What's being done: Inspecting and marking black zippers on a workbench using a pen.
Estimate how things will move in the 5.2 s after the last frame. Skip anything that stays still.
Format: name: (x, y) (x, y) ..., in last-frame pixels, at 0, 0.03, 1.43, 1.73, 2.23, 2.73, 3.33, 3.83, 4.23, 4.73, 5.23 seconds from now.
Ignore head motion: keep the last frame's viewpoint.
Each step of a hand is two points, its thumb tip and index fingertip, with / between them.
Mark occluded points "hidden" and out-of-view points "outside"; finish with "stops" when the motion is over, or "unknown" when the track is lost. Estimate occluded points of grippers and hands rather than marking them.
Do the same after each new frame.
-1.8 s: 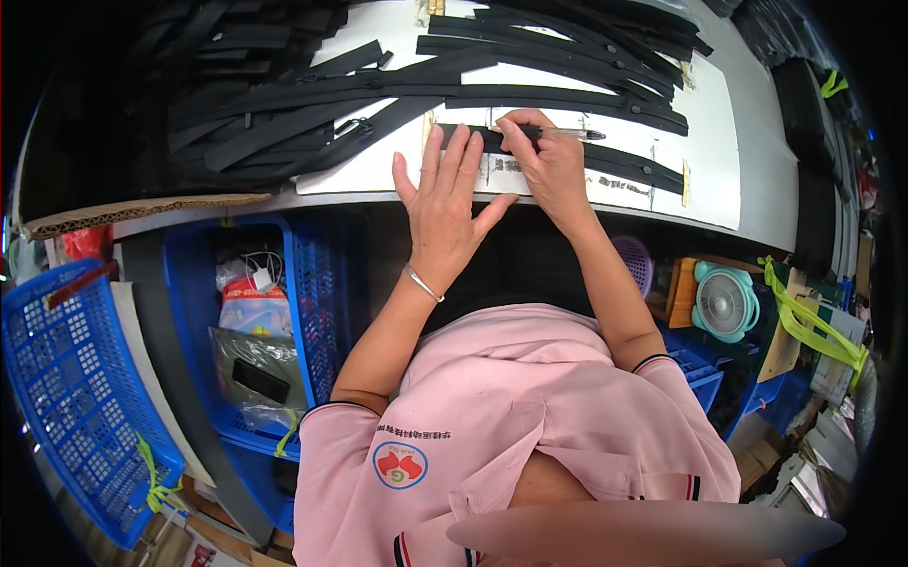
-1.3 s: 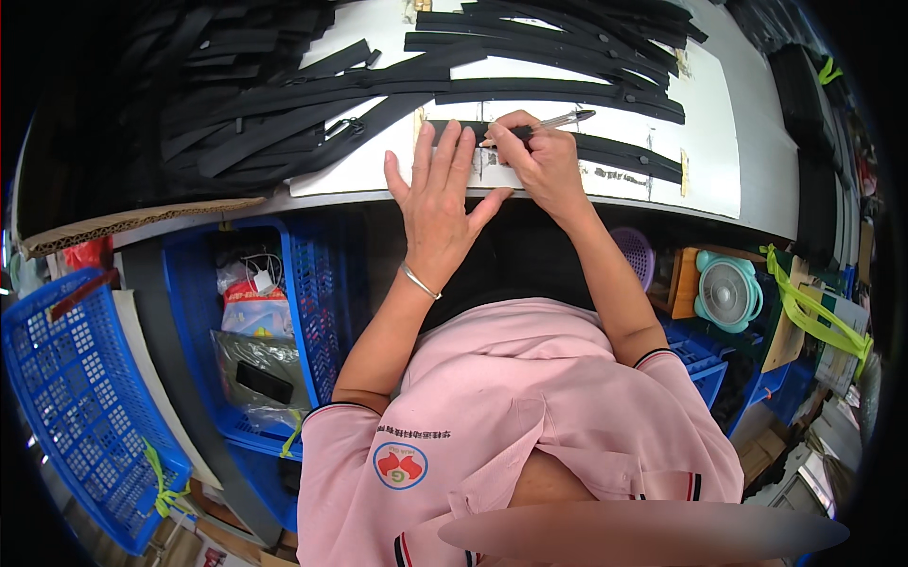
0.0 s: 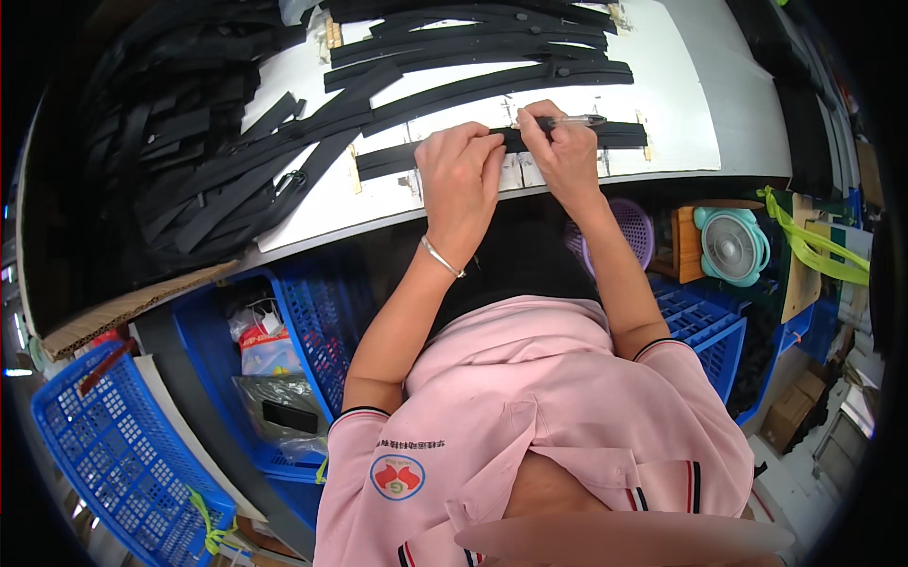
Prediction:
clear pen with black grip: (563, 122) (562, 123) (646, 116) (638, 118) (640, 121) (664, 140) (584, 99) (586, 100) (570, 191) (639, 187) (643, 187)
black zipper: (504, 140) (504, 140) (505, 141) (503, 144) (499, 141) (502, 135) (479, 69) (482, 66) (480, 85) stops
black zipper: (250, 156) (250, 156) (250, 156) (250, 156) (250, 156) (250, 156) (250, 156) (261, 163) (412, 158) (500, 137) (497, 138)
left hand: (501, 154)/(497, 139) (500, 152)/(497, 140) (579, 141)/(579, 132) (584, 141)/(585, 132) (582, 141)/(584, 133) (450, 130)/(464, 104) (309, 123)/(301, 114) (348, 121)/(339, 106) (509, 149)/(510, 121) (480, 164)/(478, 130) (430, 193)/(407, 150)
right hand: (521, 120)/(523, 121) (521, 120)/(522, 122) (611, 107)/(603, 118) (607, 111)/(601, 121) (607, 121)/(604, 131) (619, 114)/(613, 110) (545, 84)/(576, 73) (550, 82)/(575, 70) (557, 153)/(565, 139) (623, 157)/(632, 143) (629, 157)/(634, 143)

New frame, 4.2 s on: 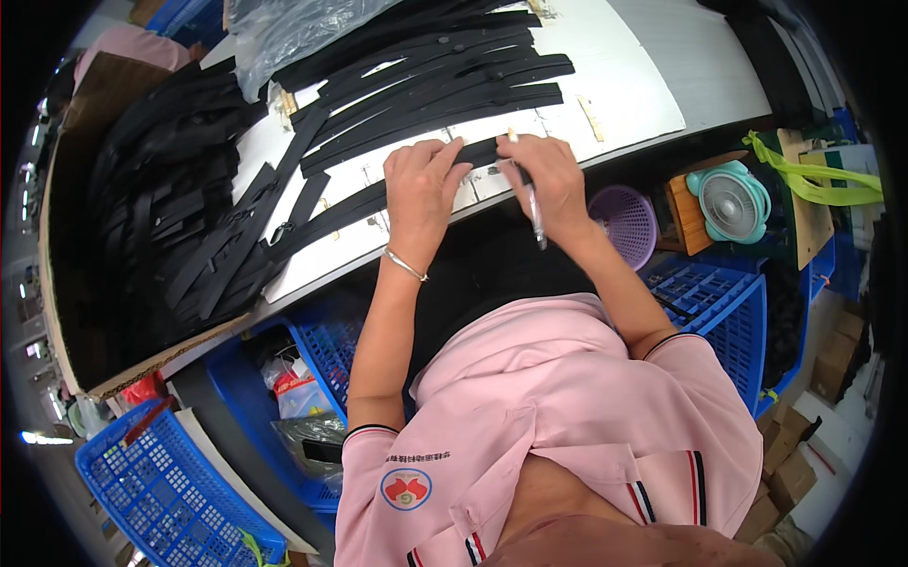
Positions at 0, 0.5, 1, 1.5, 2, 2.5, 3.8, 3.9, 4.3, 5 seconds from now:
clear pen with black grip: (529, 193) (604, 170) (608, 169) (614, 165) (443, 137) (429, 151) (523, 116) (518, 111) (517, 115) (508, 127)
black zipper: (372, 200) (450, 160) (447, 162) (446, 162) (442, 164) (438, 165) (458, 163) stops
left hand: (464, 168)/(457, 143) (441, 189)/(431, 159) (404, 226)/(373, 192) (411, 222)/(373, 191) (415, 218)/(374, 187) (415, 218)/(368, 190) (407, 225)/(366, 193) (404, 221)/(362, 190) (440, 196)/(423, 172) (458, 170)/(454, 163)
right hand: (509, 161)/(510, 145) (581, 145)/(584, 129) (587, 144)/(588, 128) (591, 141)/(591, 121) (395, 161)/(393, 159) (387, 173)/(392, 171) (481, 128)/(477, 136) (479, 120)/(476, 129) (475, 127)/(473, 138) (470, 146)/(472, 149)

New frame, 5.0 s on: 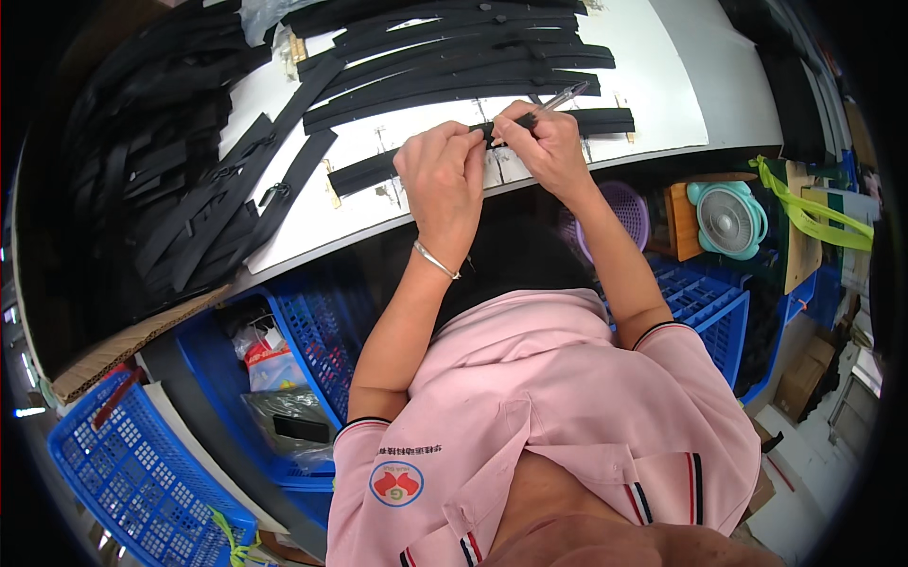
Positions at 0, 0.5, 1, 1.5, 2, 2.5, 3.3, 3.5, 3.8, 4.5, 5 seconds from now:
clear pen with black grip: (542, 111) (602, 112) (630, 101) (617, 107) (610, 104) (649, 124) (568, 121) (567, 120) (594, 156) (606, 174) (611, 169)
black zipper: (480, 137) (482, 136) (484, 132) (479, 139) (476, 137) (457, 91) (456, 82) stops
black zipper: (278, 207) (278, 207) (278, 207) (278, 207) (278, 207) (278, 207) (255, 206) (353, 157) (410, 150) (471, 129) (474, 130)
left hand: (479, 147)/(477, 139) (477, 147)/(473, 140) (525, 140)/(525, 131) (565, 132)/(565, 124) (560, 130)/(562, 121) (512, 95)/(538, 67) (304, 160)/(298, 162) (440, 151)/(440, 142) (499, 161)/(504, 136) (481, 174)/(461, 136) (426, 185)/(388, 153)
right hand: (498, 123)/(498, 127) (553, 116)/(543, 127) (592, 94)/(581, 104) (581, 101)/(579, 109) (578, 113)/(578, 120) (608, 109)/(599, 116) (549, 100)/(542, 67) (549, 101)/(544, 70) (560, 124)/(561, 103) (588, 146)/(600, 122) (599, 140)/(609, 115)

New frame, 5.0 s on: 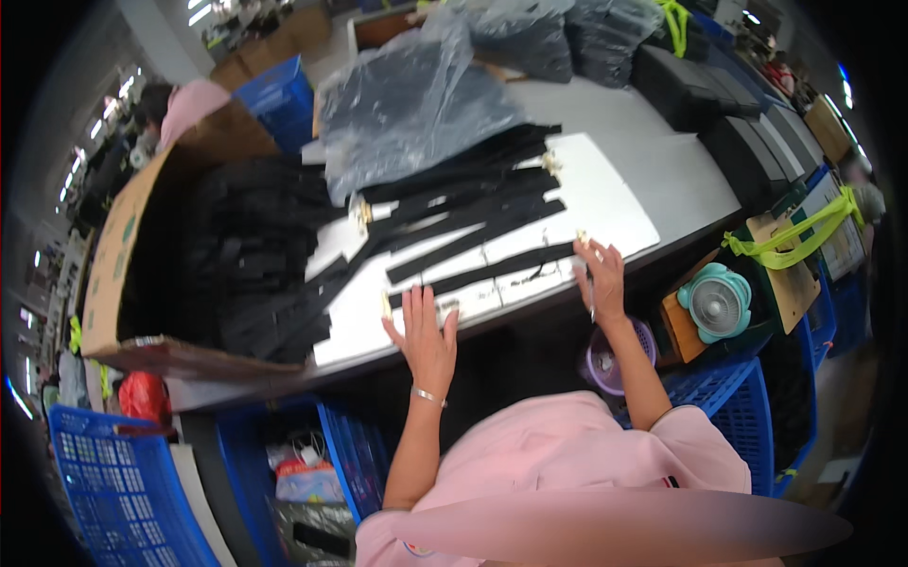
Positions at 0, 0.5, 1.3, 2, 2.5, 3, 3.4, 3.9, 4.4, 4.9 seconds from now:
clear pen with black grip: (590, 286) (607, 269) (469, 262) (461, 265) (533, 235) (531, 239) (529, 243) (520, 245) (590, 222) (584, 224)
left hand: (453, 314)/(427, 289) (461, 312)/(434, 286) (464, 316)/(422, 289) (464, 316)/(423, 289) (463, 318)/(420, 291) (471, 305)/(442, 279) (488, 280)/(483, 274) (487, 281)/(483, 276) (482, 283)/(479, 279) (540, 258)/(537, 252)
right hand: (578, 267)/(579, 244) (584, 249)/(581, 231) (438, 280)/(435, 280) (435, 289)/(444, 295) (495, 250)/(492, 254) (499, 252)/(500, 257) (498, 253)/(498, 258) (498, 266)/(499, 269) (561, 231)/(556, 239) (555, 232)/(555, 240)

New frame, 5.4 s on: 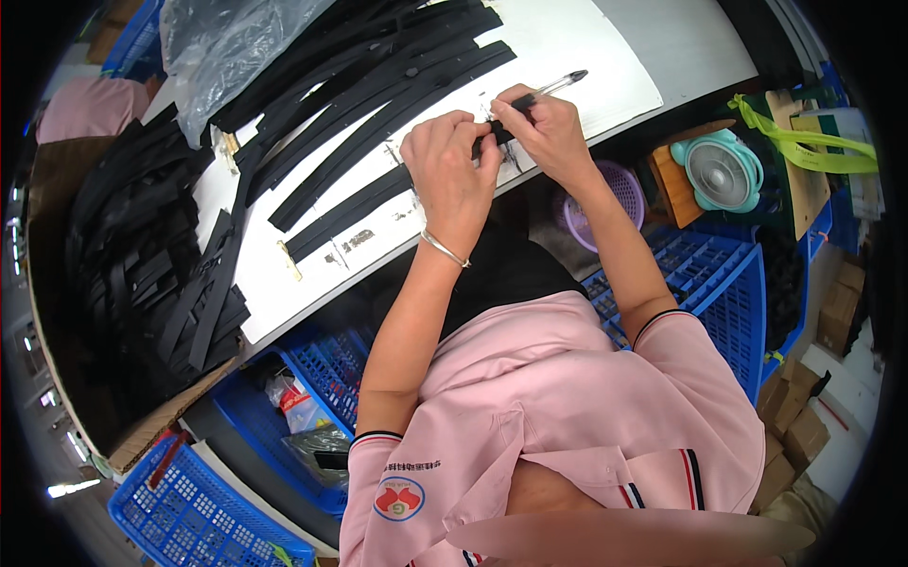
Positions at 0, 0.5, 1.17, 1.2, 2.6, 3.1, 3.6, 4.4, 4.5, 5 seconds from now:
clear pen with black grip: (541, 92) (530, 93) (578, 93) (578, 94) (559, 175) (574, 164) (460, 146) (367, 170) (367, 167) (361, 175)
black zipper: (411, 174) (408, 174) (358, 85) (362, 103) stops
black zipper: (234, 244) (234, 244) (234, 244) (234, 244) (408, 168) (415, 170) (424, 163) stops
left hand: (487, 139)/(484, 133) (486, 138)/(481, 132) (392, 107)/(382, 76) (379, 117)/(370, 86) (408, 186)/(396, 162) (374, 248)/(322, 229) stops
right hand: (497, 107)/(500, 114) (498, 122)/(500, 127) (528, 103)/(524, 111) (529, 104)/(524, 111) (530, 146)/(531, 113) (544, 135)/(541, 107) (393, 165)/(382, 155) (336, 206)/(344, 199) (337, 208)/(346, 205) (346, 217)/(355, 215)

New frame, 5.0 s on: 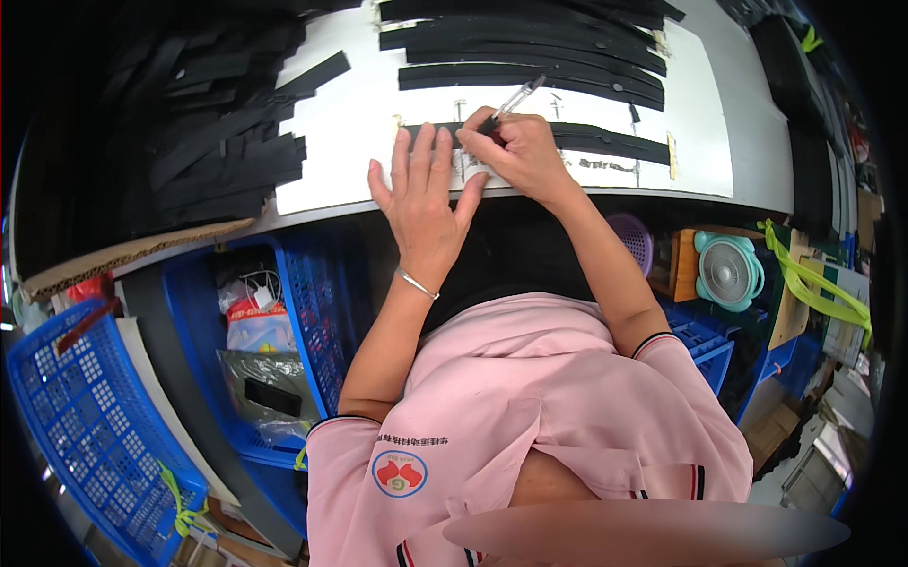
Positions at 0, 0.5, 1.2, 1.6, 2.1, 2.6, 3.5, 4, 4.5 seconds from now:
clear pen with black grip: (506, 109) (588, 170) (594, 169) (619, 126) (614, 133) (605, 130) (669, 140) (672, 143) (689, 158)
left hand: (480, 178)/(447, 136) (474, 180)/(441, 138) (549, 146)/(551, 133) (548, 147)/(550, 137) (546, 146)/(549, 139) (544, 146)/(547, 139) (612, 149)/(614, 141) (609, 150)/(612, 142) (577, 164)/(608, 142)
right hand: (469, 137)/(472, 140) (566, 138)/(567, 127) (568, 137)/(571, 121) (569, 121)/(567, 123) (568, 125)/(569, 128) (561, 139)/(563, 140) (635, 130)/(629, 136) (637, 140)/(634, 147) (655, 145)/(646, 150)

